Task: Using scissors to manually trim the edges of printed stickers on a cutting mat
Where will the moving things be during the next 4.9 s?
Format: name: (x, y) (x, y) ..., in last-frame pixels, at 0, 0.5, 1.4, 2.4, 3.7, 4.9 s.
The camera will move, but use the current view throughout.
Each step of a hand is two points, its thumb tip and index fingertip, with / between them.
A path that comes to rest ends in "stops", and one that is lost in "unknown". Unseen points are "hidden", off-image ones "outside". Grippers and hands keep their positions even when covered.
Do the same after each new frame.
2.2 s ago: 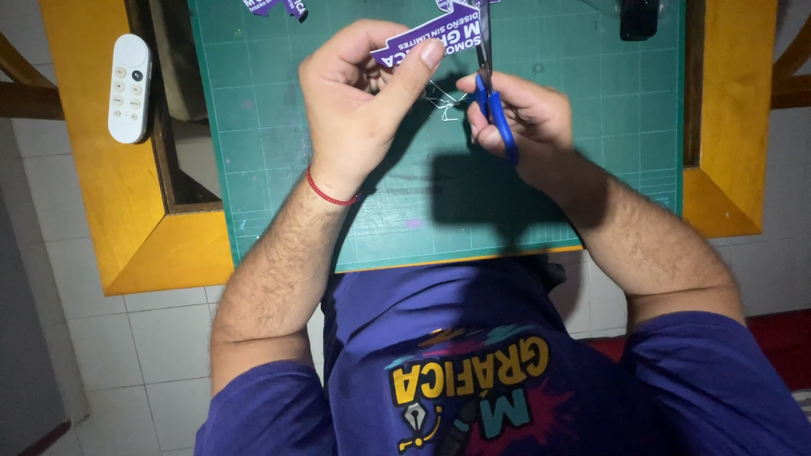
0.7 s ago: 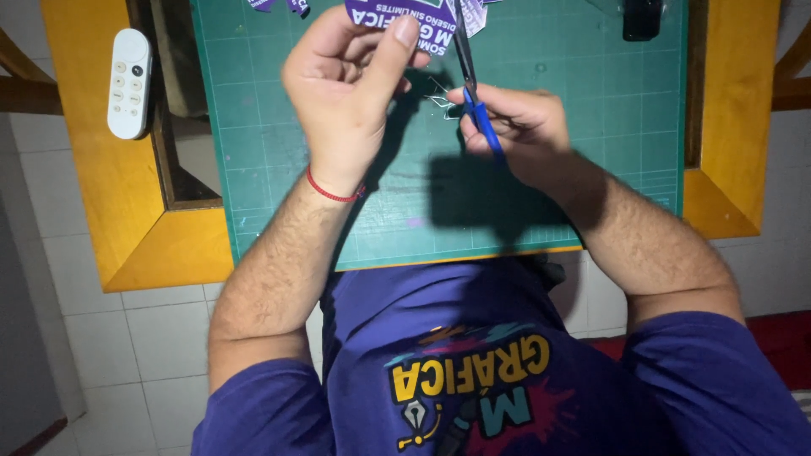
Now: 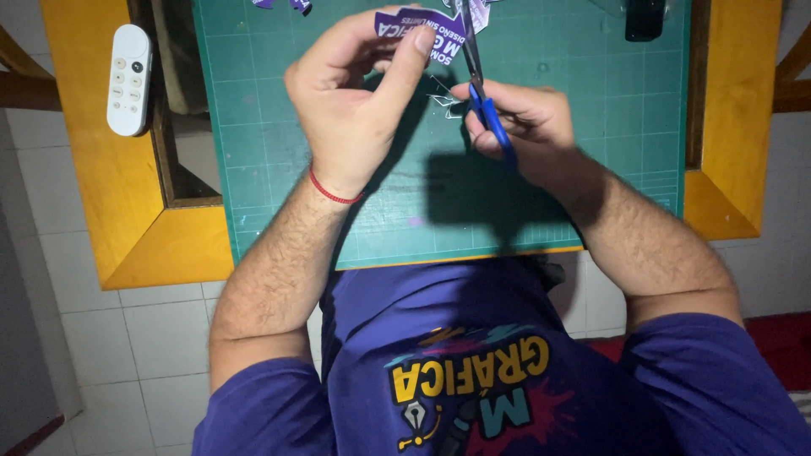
blue-handled scissors: (476, 82) (477, 82) (477, 82) (478, 83) (474, 86) (493, 78)
purple printed sticker: (423, 33) (425, 34) (426, 33) (425, 32) (438, 21) (467, 31)
left hand: (424, 34)/(415, 25) (424, 34)/(415, 24) (427, 35)/(417, 27) (424, 36)/(414, 28) (440, 47)/(438, 36) (466, 64)/(466, 78)
right hand: (473, 138)/(460, 95) (471, 138)/(457, 96) (473, 138)/(458, 92) (468, 137)/(461, 90) (463, 145)/(458, 95) (496, 142)/(464, 88)

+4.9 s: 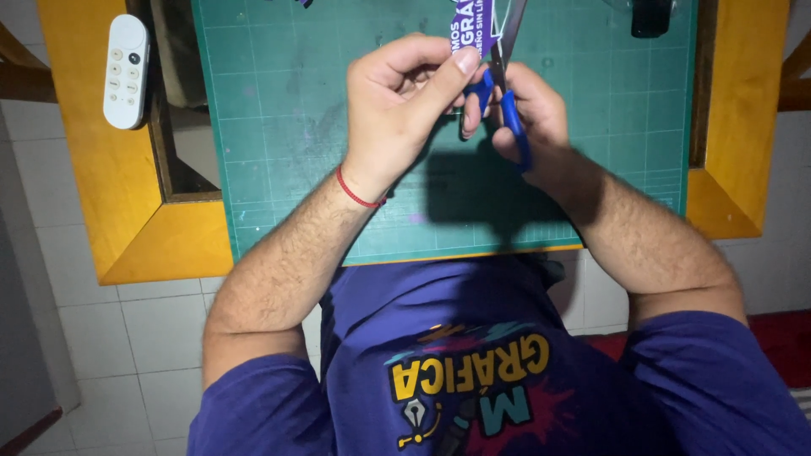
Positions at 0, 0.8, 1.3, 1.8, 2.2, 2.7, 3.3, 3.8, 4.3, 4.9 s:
blue-handled scissors: (499, 73) (500, 78) (493, 79) (484, 80) (484, 77) (484, 73) (479, 67) (476, 68) (475, 74) (470, 78)
purple printed sticker: (474, 25) (467, 29) (462, 32) (439, 44) (452, 52) (445, 47) outside outside (455, 4) (446, 6)
left hand: (472, 59)/(472, 73) (489, 70)/(477, 93) (480, 68)/(466, 37) (454, 46)/(449, 35) (460, 54)/(453, 42) (456, 50)/(450, 35) (452, 41)/(451, 34) (449, 42)/(447, 32) (440, 34)/(436, 21) (424, 23)/outside
right hand: (501, 139)/(468, 84) (493, 140)/(471, 97) (490, 143)/(462, 90) (466, 134)/(454, 93) (466, 126)/(467, 126) (464, 127)/(472, 119) (467, 124)/(463, 64) (466, 120)/(461, 69) (466, 130)/(458, 76) (464, 134)/(456, 82)

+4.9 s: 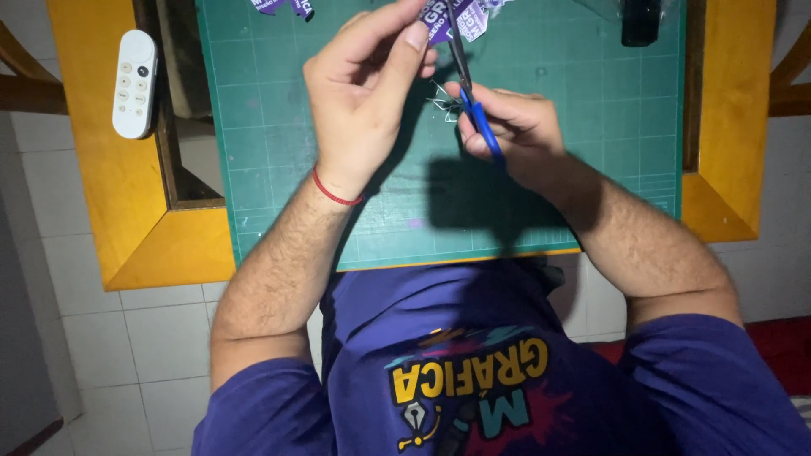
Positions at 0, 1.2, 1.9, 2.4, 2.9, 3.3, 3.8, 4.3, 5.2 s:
purple printed sticker: (438, 18) (451, 27) (452, 30) (454, 31) (455, 33) (456, 33) (468, 35) (467, 37) (450, 39)
left hand: (418, 34)/(420, 0) (423, 40)/(407, 43) (424, 41)/(407, 39) (425, 43)/(407, 41) (426, 44)/(407, 45) (429, 44)/(407, 45) (437, 49)/(417, 49) (437, 52)/(417, 52) (449, 56)/(448, 41)
right hand: (460, 140)/(452, 89) (463, 140)/(450, 89) (465, 141)/(450, 91) (467, 145)/(452, 93) (466, 142)/(452, 95) (464, 145)/(453, 94) (473, 147)/(450, 98) (471, 145)/(451, 94) (482, 144)/(457, 90)

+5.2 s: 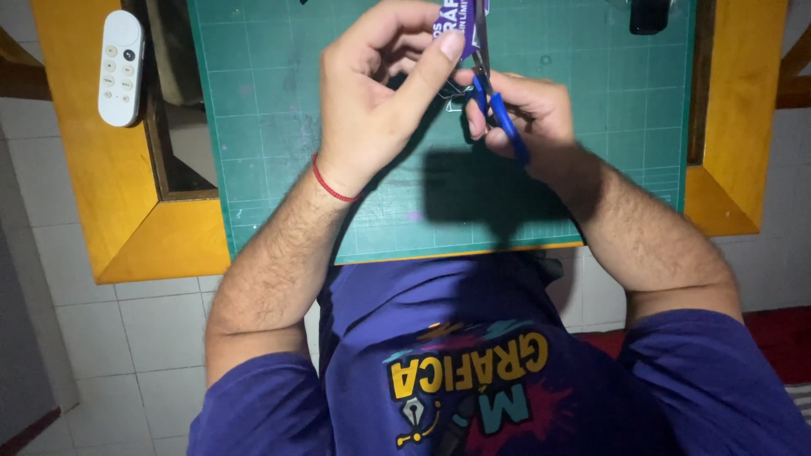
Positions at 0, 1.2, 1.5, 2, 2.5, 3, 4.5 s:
blue-handled scissors: (483, 73) (477, 73) (477, 73) (478, 73) (480, 73) (466, 81) (479, 80)
purple printed sticker: (457, 23) (455, 27) (452, 26) (450, 31) (454, 31) (438, 34) (469, 67)
left hand: (456, 41)/(455, 25) (449, 35)/(442, 36) (447, 38)/(443, 37) (447, 36)/(443, 38) (446, 38)/(443, 39) (427, 14)/(424, 23) (468, 43)/(465, 43)
right hand: (486, 135)/(461, 78) (476, 134)/(456, 75) (468, 127)/(455, 75) (464, 126)/(461, 76) (464, 121)/(462, 83) (462, 140)/(458, 92) (473, 131)/(461, 80)

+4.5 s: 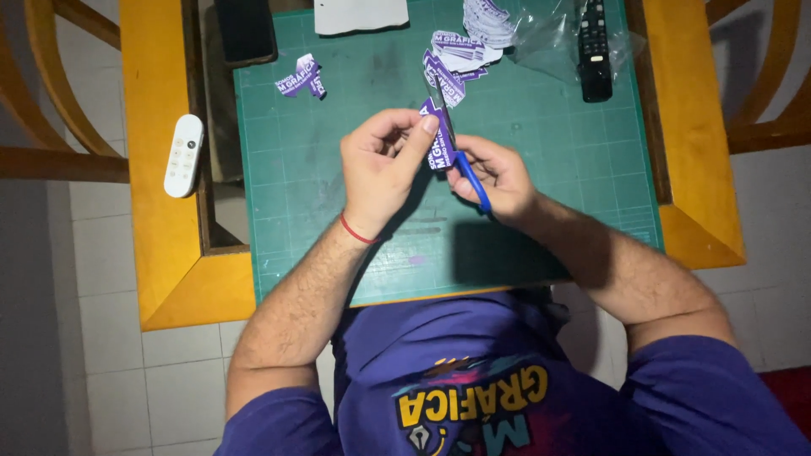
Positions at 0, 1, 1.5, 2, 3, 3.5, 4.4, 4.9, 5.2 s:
purple printed sticker: (438, 137) (441, 134) (445, 129) (441, 127) (417, 125) (412, 129) (412, 132) (418, 137) (418, 137)
left hand: (435, 120)/(434, 121) (438, 121)/(439, 119) (444, 128)/(442, 126) (440, 125)/(437, 121) (422, 121)/(418, 123) (417, 123)/(411, 130) (417, 127)/(412, 133) (423, 133)/(418, 139) (423, 134)/(416, 140)
right hand: (452, 185)/(440, 147) (455, 182)/(444, 145) (461, 182)/(448, 141) (461, 183)/(447, 144) (458, 186)/(444, 148) (460, 188)/(445, 153) (468, 192)/(442, 157) stops

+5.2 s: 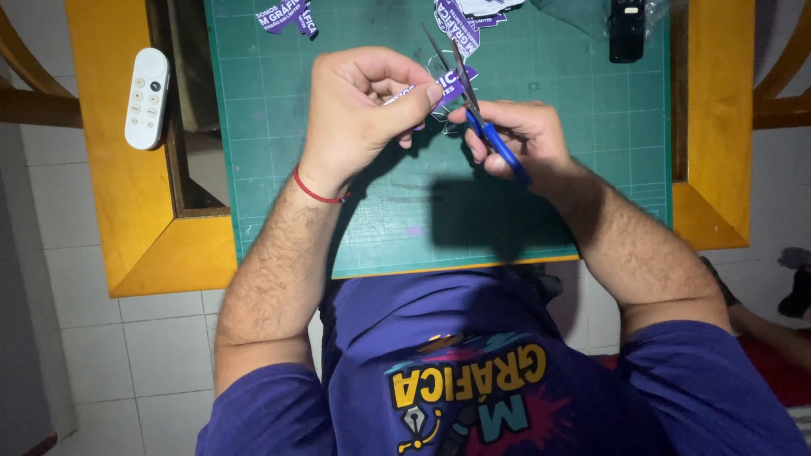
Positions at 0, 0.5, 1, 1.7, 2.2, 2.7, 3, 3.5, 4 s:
purple printed sticker: (433, 91) (436, 87) (438, 94) (436, 100) (435, 100) (448, 106) (460, 105) stops
left hand: (440, 88)/(431, 94) (442, 84)/(436, 65) (443, 76)/(436, 83) (442, 77)/(435, 82) (442, 76)/(433, 80) (447, 80)/(440, 87) stops
right hand: (478, 163)/(455, 119) (479, 163)/(457, 118) (487, 163)/(449, 117) (474, 160)/(449, 120) (472, 160)/(450, 117) (474, 159)/(470, 152) (480, 158)/(457, 137) (468, 153)/(453, 120) (466, 151)/(453, 105)

